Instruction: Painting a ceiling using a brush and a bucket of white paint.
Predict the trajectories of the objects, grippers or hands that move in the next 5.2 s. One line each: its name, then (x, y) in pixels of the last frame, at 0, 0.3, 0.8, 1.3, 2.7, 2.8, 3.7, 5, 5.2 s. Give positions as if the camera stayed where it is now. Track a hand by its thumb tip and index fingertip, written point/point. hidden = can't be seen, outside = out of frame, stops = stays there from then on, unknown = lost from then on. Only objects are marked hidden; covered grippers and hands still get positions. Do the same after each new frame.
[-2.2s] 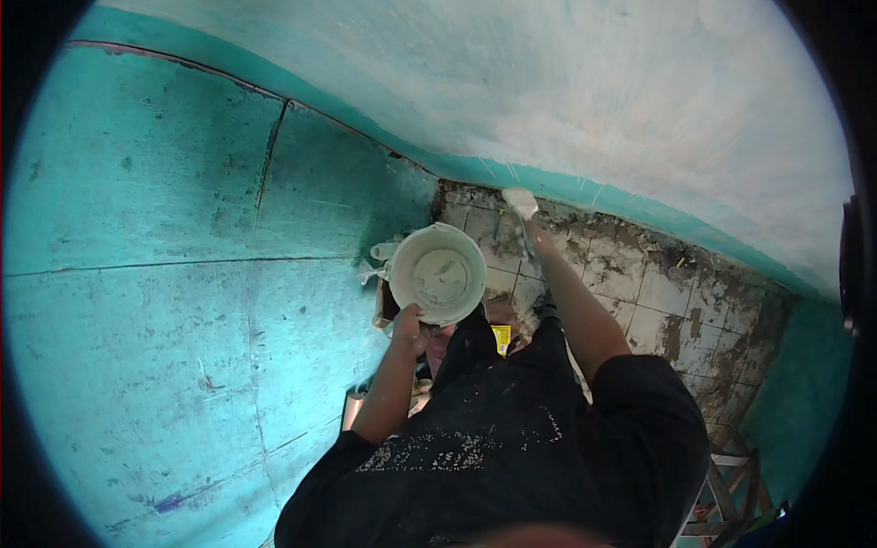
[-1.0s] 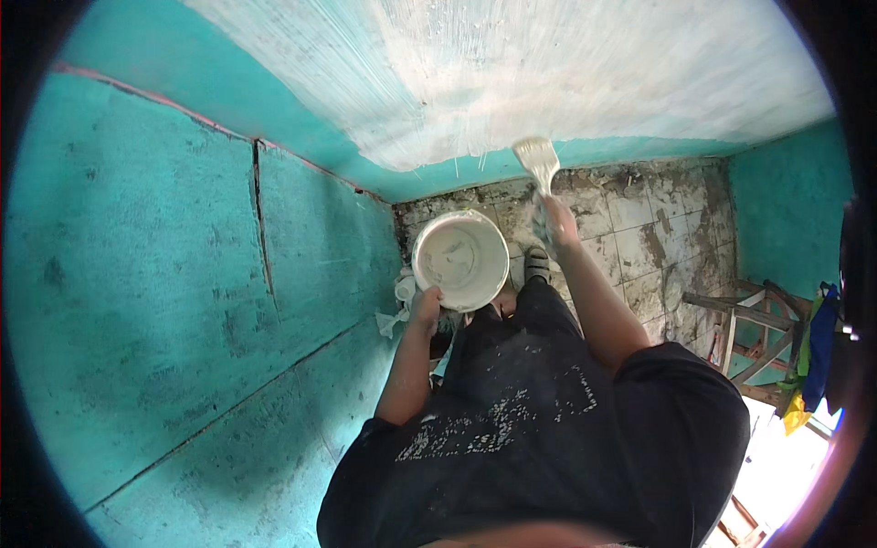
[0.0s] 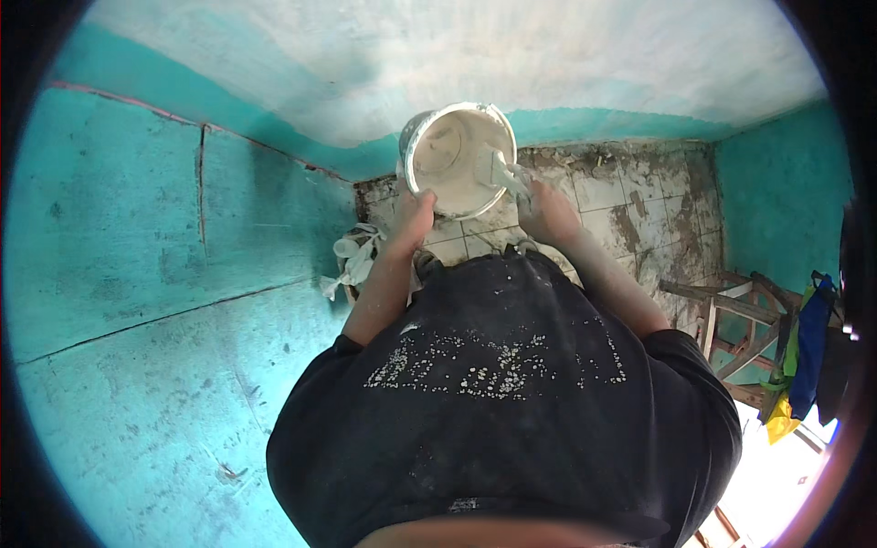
white paint bucket: (459, 160) (584, 145) (561, 153) (405, 198) (340, 191) (351, 191) (528, 189) (436, 359) (394, 339)
wide paintbrush: (503, 174) (611, 139) (578, 179) (458, 194) (287, 123) (312, 121) (553, 173) (449, 344) (404, 319)
left hand: (431, 192)/(423, 165) (563, 174)/(534, 137) (536, 187)/(512, 178) (396, 231)/(401, 226) (330, 215)/(339, 212) (343, 213)/(351, 212) (524, 218)/(512, 212) (442, 383)/(432, 376) (403, 364)/(390, 358)
right hand: (523, 197)/(524, 180) (623, 165)/(620, 166) (607, 198)/(596, 195) (501, 221)/(480, 215) (290, 139)/(282, 136) (314, 133)/(313, 128) (558, 167)/(551, 164) (452, 340)/(443, 331) (406, 315)/(394, 305)

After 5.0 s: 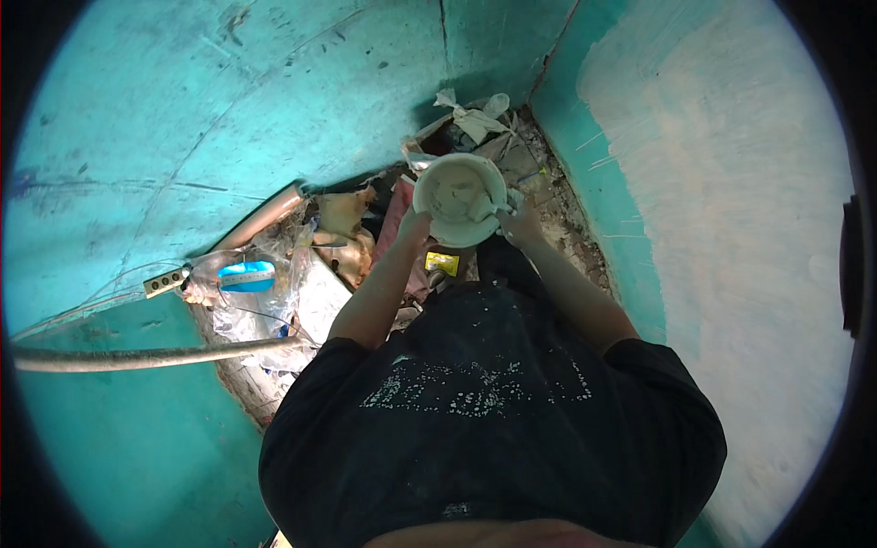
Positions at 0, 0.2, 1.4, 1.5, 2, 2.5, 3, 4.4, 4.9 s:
white paint bucket: (459, 199) (466, 158) (435, 116) (466, 116) (457, 118) (443, 121) (461, 122) stops
wide paintbrush: (489, 207) (500, 154) (458, 96) (488, 96) (482, 100) (468, 104) (485, 111) hidden hidden
plastic bag of white paint: (473, 122) (473, 122) (473, 122) (473, 122) (494, 109) (493, 111) (525, 127) (480, 118) (483, 119)
left hand: (433, 212)/(433, 200) (445, 163)/(441, 149) (419, 97)/(414, 95) (449, 94)/(444, 92) (441, 95)/(439, 94) (424, 101)/(425, 100) (440, 101)/(438, 103) (502, 107)/(501, 105) (513, 107)/(511, 112)
right hand: (498, 209)/(500, 197) (508, 156)/(511, 142) (485, 108)/(479, 110) (512, 120)/(510, 121) (507, 108)/(503, 107) (501, 100)/(499, 99) (537, 115)/(533, 112) (483, 90)/(484, 86) (488, 97)/(486, 97)

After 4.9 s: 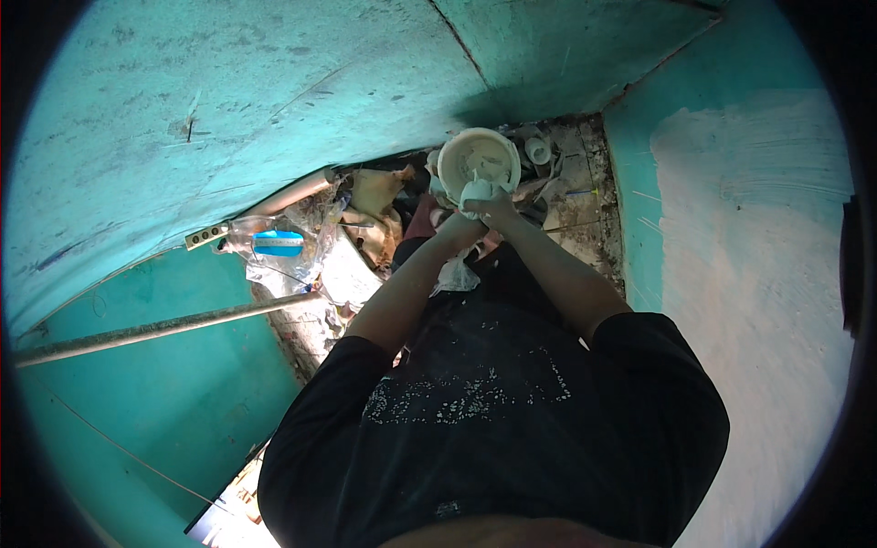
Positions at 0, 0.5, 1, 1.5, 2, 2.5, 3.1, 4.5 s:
plastic bag of white paint: (474, 199) (478, 195) (467, 186) (454, 176) (436, 176) (428, 178) (434, 172) (426, 169)
left hand: (487, 228)/(488, 226) (489, 224)/(490, 228) (476, 219)/(476, 219) (467, 215)/(470, 216) (452, 213)/(452, 212) (444, 212)/(445, 213) (444, 206)/(446, 208) (426, 201)/(426, 202)
right hand: (464, 207)/(472, 191) (466, 190)/(473, 187) (460, 181)/(463, 183) (453, 170)/(455, 173) (449, 181)/(442, 169) (442, 170)/(443, 177) (444, 169)/(446, 171) (446, 172)/(446, 161)

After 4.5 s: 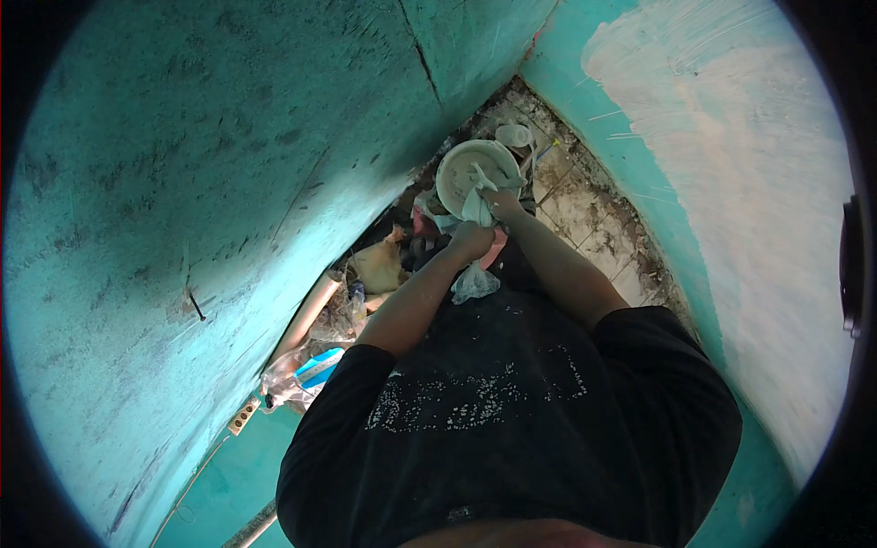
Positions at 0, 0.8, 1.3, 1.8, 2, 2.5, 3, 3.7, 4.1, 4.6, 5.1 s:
white paint bucket: (478, 178) (478, 178) (478, 178) (478, 178) (478, 178) (478, 178) (487, 173) (460, 211) (450, 227) (434, 241) (441, 224)
wide paintbrush: hidden hidden hidden hidden hidden hidden hidden hidden (492, 223) (481, 236) (477, 234)
plastic bag of white paint: (477, 208) (481, 208) (489, 206) (484, 211) (490, 208) (488, 218) (503, 214) (526, 223) (588, 209) (521, 195) (495, 181)
left hand: (487, 238)/(486, 240) (489, 242)/(486, 240) (499, 237)/(496, 238) (499, 239)/(497, 239) (505, 215)/(509, 216) (473, 208)/(492, 214) (481, 198)/(484, 201) (469, 247)/(467, 245) (463, 260)/(465, 255) (445, 273)/(447, 269) (436, 259)/(437, 255)
right hand: (483, 201)/(475, 191) (484, 191)/(480, 187) (483, 178)/(476, 179) (473, 180)/(472, 181) (485, 173)/(481, 169) (480, 178)/(475, 179) (493, 186)/(488, 183) (524, 207)/(512, 205) (615, 204)/(590, 187) (536, 188)/(530, 173) (517, 191)/(515, 189)

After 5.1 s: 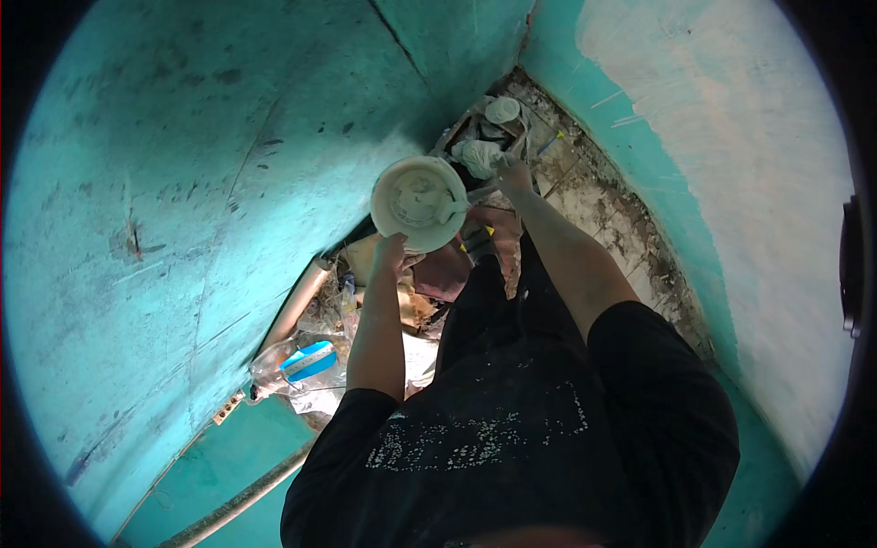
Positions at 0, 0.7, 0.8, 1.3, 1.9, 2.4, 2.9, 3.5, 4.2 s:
white paint bucket: (418, 204) (433, 168) (432, 162) (446, 133) (484, 155) (487, 184) (481, 189) (482, 175) (480, 166)
wide paintbrush: (451, 208) (463, 182) (462, 179) (474, 152) (511, 178) (509, 205) (506, 209) (507, 196) (507, 188)
plastic bag of white paint: (477, 158) (499, 137) stops
small plastic bottle: (502, 111) (502, 111) (502, 111) (513, 107) (548, 127) (545, 153) (535, 153) (525, 142) (517, 136)
left hand: (403, 234)/(407, 231) (412, 200)/(413, 200) (414, 193)/(415, 194) (426, 166)/(427, 170) (446, 182)/(439, 179) (449, 205)/(429, 186) (449, 210)/(443, 207) (450, 200)/(444, 199) (452, 192)/(447, 190)
right hand: (497, 163)/(497, 163) (518, 144)/(524, 146) (518, 131)/(533, 130) (506, 106)/(522, 95) (551, 143)/(559, 105) (550, 183)/(556, 140) (541, 183)/(540, 139) (536, 164)/(533, 125) (529, 156)/(525, 118)

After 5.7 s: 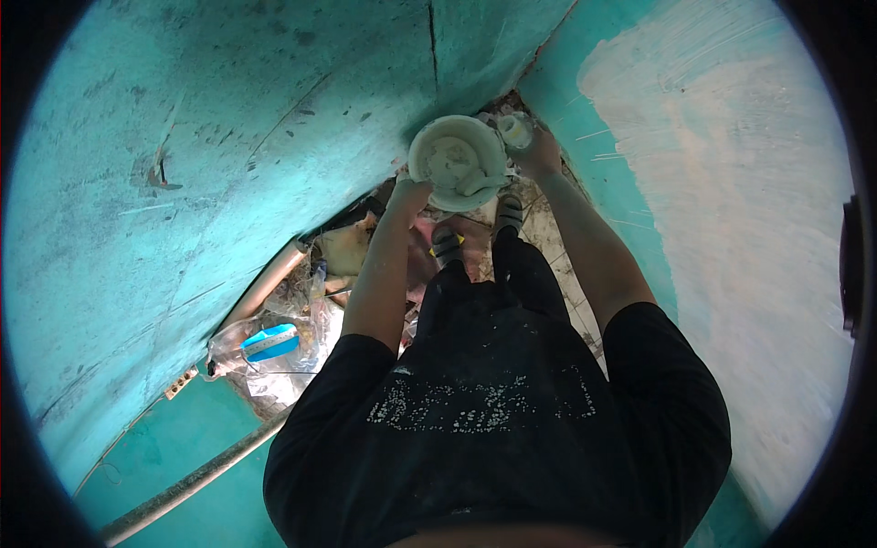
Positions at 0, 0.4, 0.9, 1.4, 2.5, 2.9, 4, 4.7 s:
white paint bucket: (456, 163) (434, 150) (453, 132) (453, 140) (485, 317) (620, 350) (703, 372) (687, 366)
wide paintbrush: (480, 182) (461, 162) (483, 142) (482, 153) (515, 324) (644, 364) (709, 400) (687, 382)
small plastic bottle: (515, 132) (511, 125) (511, 116) (507, 118) (527, 149) stops
left hand: (429, 183)/(427, 179) (415, 175)/(417, 179) (437, 153)/(436, 158) (436, 165)/(436, 169) (463, 347)/(464, 341) (599, 378)/(593, 368) (698, 374)/(695, 364) (679, 369)/(673, 356)
right hand: (508, 144)/(522, 119) (507, 128)/(520, 118) (508, 116)/(522, 109) (504, 123)/(520, 114) (526, 347)/(526, 315) (646, 379)/(645, 362) (710, 408)/(709, 404) (689, 387)/(686, 380)

